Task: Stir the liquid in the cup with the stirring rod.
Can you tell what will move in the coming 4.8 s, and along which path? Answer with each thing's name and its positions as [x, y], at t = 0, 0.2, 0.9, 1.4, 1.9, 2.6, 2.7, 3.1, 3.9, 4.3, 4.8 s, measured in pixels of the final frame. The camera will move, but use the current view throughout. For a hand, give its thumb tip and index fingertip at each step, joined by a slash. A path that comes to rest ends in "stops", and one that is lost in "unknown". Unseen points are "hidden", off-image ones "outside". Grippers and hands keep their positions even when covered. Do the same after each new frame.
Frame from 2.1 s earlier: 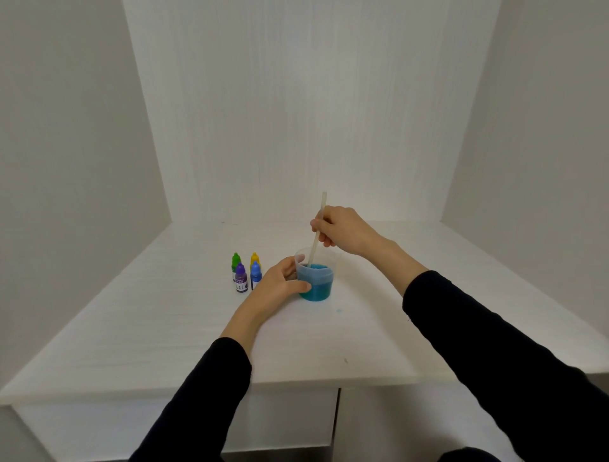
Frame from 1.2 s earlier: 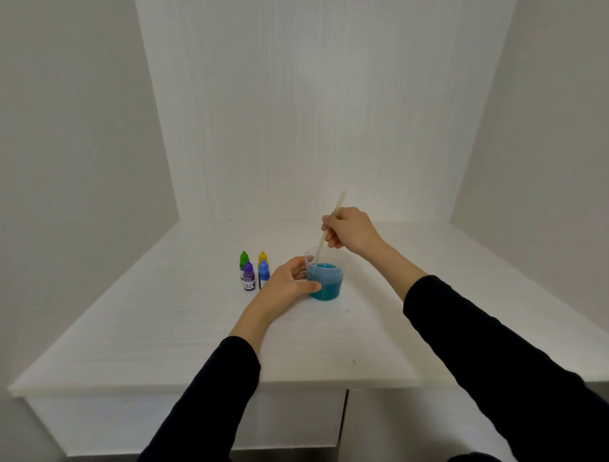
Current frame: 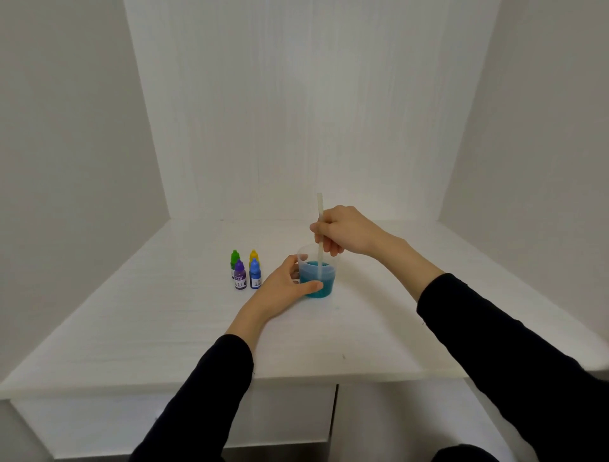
translucent stirring rod: [321, 232] [308, 230] [331, 229] [316, 228] [333, 229] [321, 228] [327, 229] [327, 231] [333, 229] [310, 232] [328, 229]
right hand: [313, 223]/[318, 240] [304, 218]/[304, 232] [326, 220]/[329, 234] [312, 224]/[312, 228] [329, 222]/[333, 231] [318, 224]/[319, 228] [325, 223]/[326, 229] [321, 230]/[325, 238] [329, 222]/[332, 229] [308, 233]/[311, 243] [328, 221]/[327, 229]

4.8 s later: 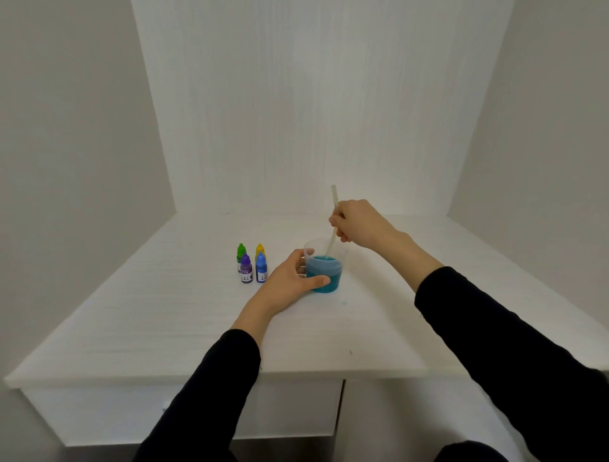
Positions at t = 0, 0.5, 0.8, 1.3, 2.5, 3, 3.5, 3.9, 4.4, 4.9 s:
translucent stirring rod: [335, 224] [316, 227] [318, 224] [333, 225] [328, 227] [323, 228] [327, 226] [318, 227] [336, 226] [321, 227]
right hand: [334, 215]/[333, 223] [313, 226]/[316, 238] [317, 216]/[316, 225] [332, 224]/[335, 235] [325, 228]/[327, 238] [322, 216]/[320, 226] [325, 228]/[328, 239] [317, 218]/[314, 226] [334, 226]/[337, 237] [320, 217]/[318, 226]

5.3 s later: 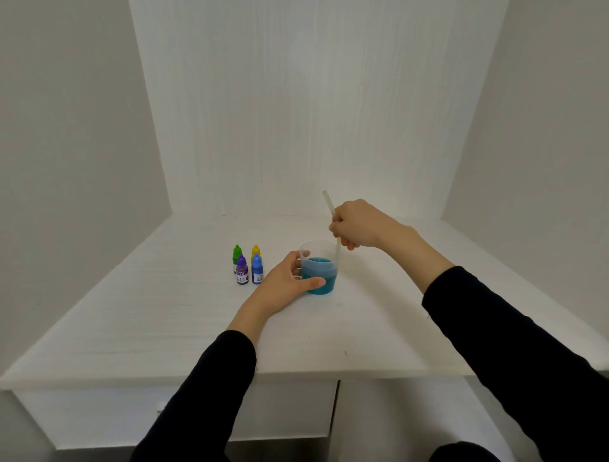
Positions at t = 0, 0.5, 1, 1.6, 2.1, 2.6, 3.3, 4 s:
translucent stirring rod: [337, 229] [311, 229] [338, 229] [319, 229] [335, 229] [319, 229] stops
right hand: [335, 225]/[338, 234] [308, 222]/[307, 232] [336, 225]/[338, 234] [317, 219]/[316, 227] [334, 227]/[336, 236] [319, 221]/[317, 228] [320, 229]/[322, 241] [320, 227]/[319, 231]

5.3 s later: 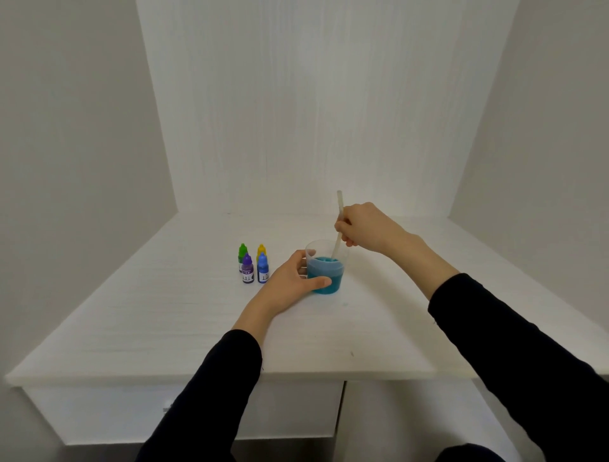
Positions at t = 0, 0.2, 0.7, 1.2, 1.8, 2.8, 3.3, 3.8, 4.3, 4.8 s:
translucent stirring rod: [341, 229] [344, 227] [321, 229] [343, 228] [324, 230] [331, 230] [332, 228] [333, 232] [335, 229] [326, 231]
right hand: [340, 220]/[340, 230] [343, 225]/[345, 236] [320, 222]/[317, 230] [343, 227]/[343, 237] [326, 218]/[321, 228] [332, 218]/[327, 228] [331, 229]/[333, 241] [334, 220]/[331, 228] [334, 232]/[333, 241] [325, 229]/[322, 231]

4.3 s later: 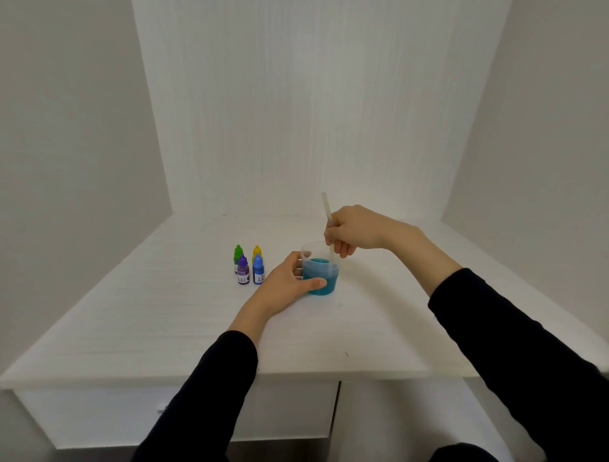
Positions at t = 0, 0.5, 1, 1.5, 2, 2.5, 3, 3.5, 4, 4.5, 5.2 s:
translucent stirring rod: [331, 231] [322, 233] [333, 232] [317, 234] [331, 231] [315, 234] [333, 231] [315, 234] [338, 232] [310, 231] [326, 232]
right hand: [330, 233]/[329, 242] [321, 231]/[318, 232] [331, 239]/[330, 243] [318, 229]/[312, 231] [332, 237]/[327, 242] [317, 228]/[311, 231] [333, 237]/[328, 243] [317, 228]/[311, 230] [340, 236]/[335, 242] [312, 228]/[306, 231] [325, 238]/[323, 244]

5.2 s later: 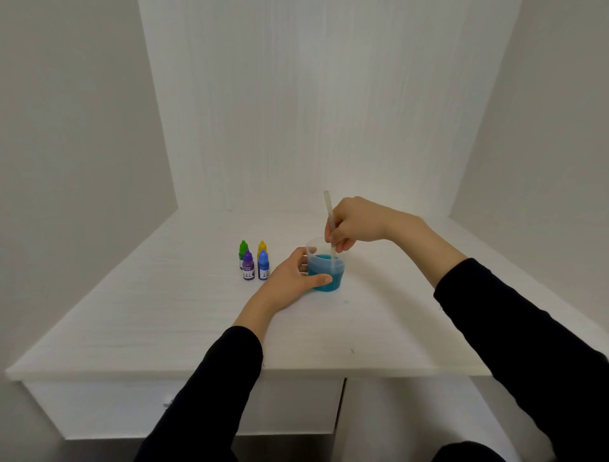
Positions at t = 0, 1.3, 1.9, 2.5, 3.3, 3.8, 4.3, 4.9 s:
translucent stirring rod: [332, 228] [316, 229] [348, 228] [313, 230] [345, 229] [318, 230] [327, 228] [344, 230]
right hand: [331, 234]/[329, 240] [317, 230]/[311, 233] [351, 229]/[345, 233] [312, 234]/[308, 236] [347, 227]/[341, 233] [318, 235]/[313, 239] [330, 223]/[325, 227] [344, 234]/[340, 239]

